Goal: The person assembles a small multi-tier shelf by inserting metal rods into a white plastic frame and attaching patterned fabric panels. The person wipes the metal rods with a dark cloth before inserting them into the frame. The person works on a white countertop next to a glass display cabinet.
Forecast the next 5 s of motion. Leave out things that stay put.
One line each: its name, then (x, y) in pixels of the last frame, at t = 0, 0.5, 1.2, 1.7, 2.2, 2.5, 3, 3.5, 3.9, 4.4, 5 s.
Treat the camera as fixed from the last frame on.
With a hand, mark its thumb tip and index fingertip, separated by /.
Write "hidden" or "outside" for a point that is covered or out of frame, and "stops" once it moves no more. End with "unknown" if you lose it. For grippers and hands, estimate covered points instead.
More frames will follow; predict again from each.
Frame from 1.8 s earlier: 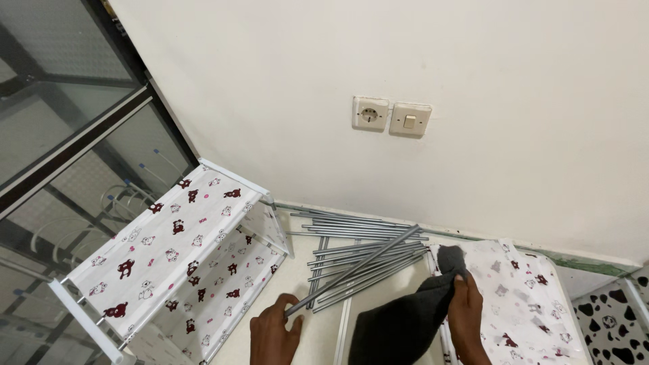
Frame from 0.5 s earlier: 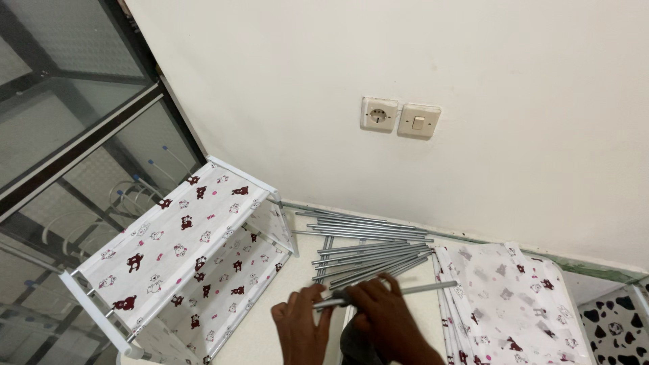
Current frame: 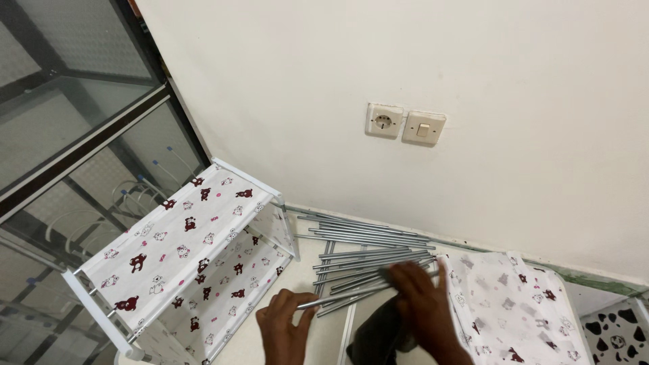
dark cloth: (379, 333) (408, 299) (368, 313) (373, 338) (348, 352) (353, 349) (346, 356) (343, 353) (338, 357) (360, 334) (354, 344)
metal rod: (367, 290) (380, 277) (383, 292) (398, 297) (402, 316) (411, 277) (400, 291) (365, 292) (366, 296) (339, 305) (360, 299)
left hand: (320, 311)/(317, 295) (336, 304)/(335, 332) (335, 319)/(328, 344) (347, 315)/(340, 310) (324, 304)/(325, 296) (338, 317)/(331, 316) (331, 318)/(326, 314) (299, 327)/(297, 322) (325, 338)/(312, 342) (299, 326)/(287, 340) (295, 327)/(299, 323)
right hand: (401, 301)/(387, 272) (371, 308)/(360, 278) (366, 314)/(359, 288) (371, 306)/(371, 300) (345, 320)/(345, 308) (354, 317)/(341, 299) (344, 322)/(329, 299) (336, 318)/(327, 304) (335, 330)/(326, 308) (374, 291)/(363, 270) (346, 310)/(339, 297)

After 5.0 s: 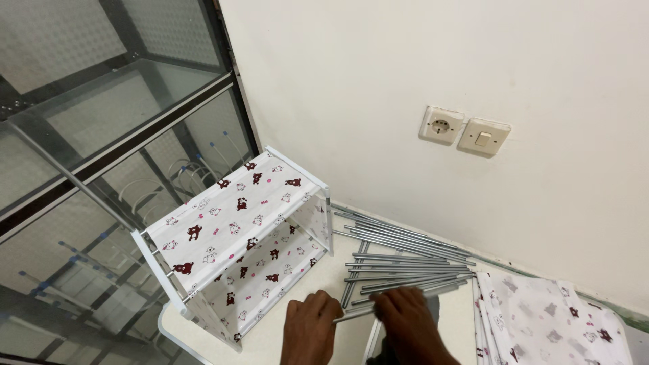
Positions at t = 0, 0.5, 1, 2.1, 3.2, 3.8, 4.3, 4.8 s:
dark cloth: (390, 345) (375, 316) (407, 297) hidden hidden hidden hidden hidden
metal rod: (401, 301) (374, 298) (300, 237) (289, 97) (271, 95) (270, 96) (266, 94) (264, 94)
left hand: (334, 318)/(339, 315) (302, 303)/(314, 279) (227, 262)/(246, 245) (269, 195)/(258, 175) stops
right hand: (385, 310)/(378, 296) (337, 315)/(325, 297) (387, 293)/(386, 278) (277, 128)/(287, 137) (269, 133)/(275, 135) (268, 136)/(273, 137) (265, 136)/(271, 139) (272, 141)/(277, 135)

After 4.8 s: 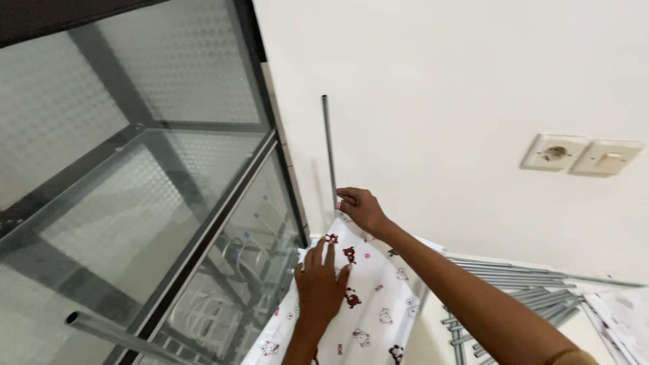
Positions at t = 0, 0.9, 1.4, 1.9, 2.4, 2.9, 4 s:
metal rod: (331, 152) (334, 214) stops
metal rod: hidden hidden hidden hidden (496, 339) (508, 341) outside
left hand: (350, 267)/(330, 242) outside/(571, 344) outside/(519, 358) outside/(478, 355) (470, 357)/(463, 347) outside outside
right hand: (340, 202)/(341, 193) outside outside outside outside outside outside/(615, 347)

